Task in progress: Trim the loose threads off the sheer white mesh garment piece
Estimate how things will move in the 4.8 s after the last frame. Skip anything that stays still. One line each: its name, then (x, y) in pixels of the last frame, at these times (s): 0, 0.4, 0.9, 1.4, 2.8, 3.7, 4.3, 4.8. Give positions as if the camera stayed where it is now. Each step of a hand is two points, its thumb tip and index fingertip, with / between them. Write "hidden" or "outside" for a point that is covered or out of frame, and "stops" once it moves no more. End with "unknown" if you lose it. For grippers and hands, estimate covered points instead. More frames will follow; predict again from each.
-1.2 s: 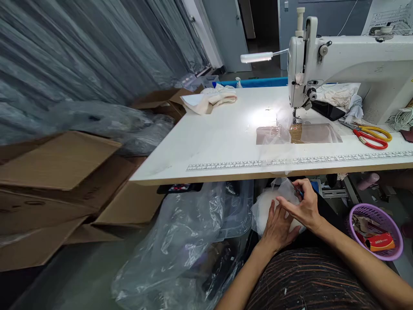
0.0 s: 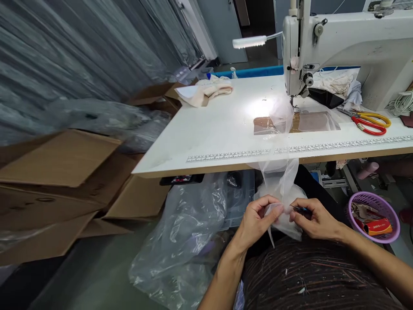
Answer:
blue and black thread snips: (302, 211) (285, 202) (283, 203) (296, 200) (303, 200) (294, 202) (290, 206) (300, 199)
sheer white mesh piece: (284, 220) (278, 227) (274, 227) (276, 224) (282, 211) (281, 215) (279, 216) (285, 211)
left hand: (285, 206)/(284, 209) (283, 206)/(283, 207) (282, 205)/(281, 211) (271, 198)/(270, 191) (280, 198)/(281, 199) (287, 206)/(281, 207) (288, 207)/(280, 208) (295, 214)/(281, 191)
right hand: (287, 212)/(289, 221) (283, 195)/(286, 214) (280, 200)/(287, 215) (280, 210)/(284, 203) (287, 210)/(288, 211) (297, 193)/(295, 214) (287, 205)/(291, 216) (284, 210)/(283, 203)

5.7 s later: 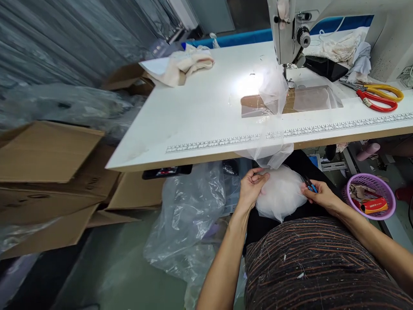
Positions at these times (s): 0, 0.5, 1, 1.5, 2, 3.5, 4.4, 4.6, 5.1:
blue and black thread snips: (310, 185) (339, 163) (308, 182) (320, 171) (305, 174) (272, 199) (275, 190) (292, 209) (308, 184)
sheer white mesh piece: (282, 194) (319, 177) (273, 202) (276, 187) (273, 185) (273, 185) (273, 185) (273, 185) hidden
sheer white mesh piece: (270, 154) (270, 154) (270, 154) (270, 154) (267, 155) (263, 227) (262, 229) (264, 232) (283, 192)
left hand: (273, 172)/(265, 170) (281, 186)/(277, 173) (263, 191)/(262, 180) (298, 199)/(295, 178) (278, 164)/(271, 159) (265, 204)/(269, 203) (267, 201)/(271, 205) (275, 210)/(278, 207) (272, 184)/(273, 174)
right hand: (296, 189)/(302, 190) (328, 169)/(328, 175) (293, 182)/(294, 184) (304, 172)/(303, 170) (293, 170)/(287, 172) (270, 194)/(269, 210) (270, 194)/(272, 203) (277, 214)/(284, 217) (297, 183)/(301, 190)

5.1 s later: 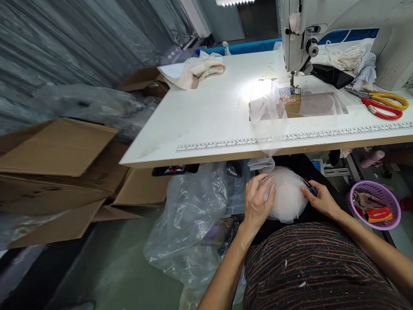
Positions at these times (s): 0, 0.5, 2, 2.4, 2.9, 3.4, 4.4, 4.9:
blue and black thread snips: (310, 188) (311, 179) (272, 193) (272, 196) (309, 191) (320, 180) (292, 198) (296, 199)
sheer white mesh piece: (286, 195) (281, 182) (281, 182) (281, 182) hidden hidden hidden hidden
sheer white mesh piece: (262, 163) (260, 176) (256, 225) (256, 227) (281, 206) (283, 185) stops
sheer white mesh piece: (268, 116) (268, 116) (268, 116) (268, 116) (268, 116) (261, 152) (264, 202) (286, 239)
left hand: (275, 186)/(276, 176) (272, 183)/(259, 172) (272, 197)/(274, 201) (274, 198)/(272, 206) (278, 192)/(275, 186) (272, 176)/(258, 169) (289, 237)/(297, 227) (279, 206)/(286, 197)
right hand: (300, 187)/(304, 194) (300, 177)/(298, 180) (270, 189)/(273, 204) (271, 193)/(279, 206) (295, 192)/(299, 198) (309, 179)/(308, 181) (276, 203)/(285, 210) (281, 209)/(293, 222)

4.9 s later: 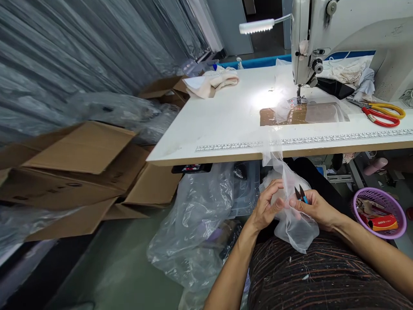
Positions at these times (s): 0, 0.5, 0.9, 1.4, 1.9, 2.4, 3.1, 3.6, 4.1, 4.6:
blue and black thread snips: (302, 195) (301, 202) (299, 202) (300, 194) (301, 202) (284, 197) (273, 197) (290, 195) (307, 192) (308, 202)
sheer white mesh piece: (295, 222) (286, 221) (281, 220) (278, 217) (279, 213) (272, 226) (266, 228) (272, 222) (291, 211) (287, 225)
left hand: (286, 201)/(292, 195) (282, 211)/(271, 219) (281, 202)/(273, 199) (275, 201)/(273, 187) (273, 198)/(272, 189) (266, 203)/(268, 203) (268, 203)/(269, 207) (274, 198)/(270, 202) (282, 191)/(278, 196) (299, 213)/(287, 201)
right hand: (289, 202)/(298, 217) (286, 210)/(285, 206) (284, 209)/(290, 206) (282, 201)/(286, 200) (281, 211)/(287, 216) (276, 200)/(279, 214) (270, 196)/(273, 209) (286, 179)/(279, 203) (293, 197)/(295, 198) (294, 206)/(292, 209)

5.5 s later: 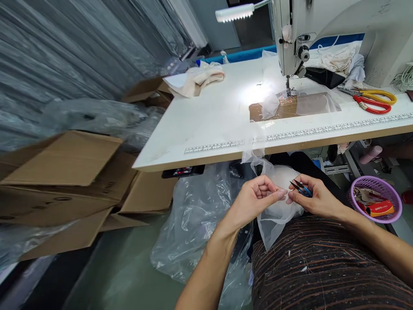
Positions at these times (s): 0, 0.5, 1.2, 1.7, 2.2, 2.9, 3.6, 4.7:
blue and black thread snips: (302, 189) (292, 189) (288, 194) (301, 185) (318, 199) (313, 187) (291, 175) (290, 184)
sheer white mesh piece: (275, 218) (278, 218) (278, 219) (282, 217) (291, 219) (286, 190) (284, 190) (282, 171)
sheer white mesh piece: (255, 153) (255, 153) (255, 153) (255, 153) (255, 153) (255, 153) (255, 153) (258, 218)
left hand: (289, 194)/(274, 194) (290, 195)/(280, 180) (292, 198)/(279, 181) (293, 199)/(282, 177) (289, 236)/(296, 205) (283, 196)/(280, 188) (285, 196)/(282, 178) (264, 193)/(259, 189)
right hand: (282, 194)/(289, 196) (293, 183)/(292, 203) (287, 193)/(293, 201) (286, 192)/(290, 195) (303, 208)/(309, 216) (302, 186)/(300, 185) (282, 174)/(280, 175) (269, 195)/(272, 193)

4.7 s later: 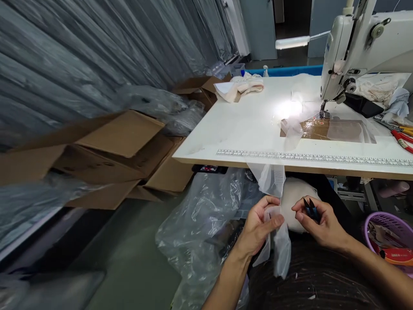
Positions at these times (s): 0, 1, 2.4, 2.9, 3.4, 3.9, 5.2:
blue and black thread snips: (312, 211) (286, 197) (319, 201) (330, 207) (323, 188) (320, 211) (285, 219)
sheer white mesh piece: (276, 241) (276, 222) (293, 219) (303, 212) (304, 199) stops
sheer white mesh piece: (270, 172) (270, 172) (270, 172) (270, 172) (277, 171) (287, 209) (281, 234)
left hand: (286, 215)/(277, 207) (285, 203)/(284, 205) (286, 195)/(281, 198) (303, 205)/(298, 199) (277, 174)/(266, 166) (282, 200)/(277, 205) (289, 223)/(287, 232)
right hand: (290, 218)/(291, 214) (283, 192)/(282, 206) (301, 210)/(300, 202) (315, 205)/(316, 211) (307, 185)/(308, 180) (297, 215)/(300, 221) (283, 216)/(292, 230)

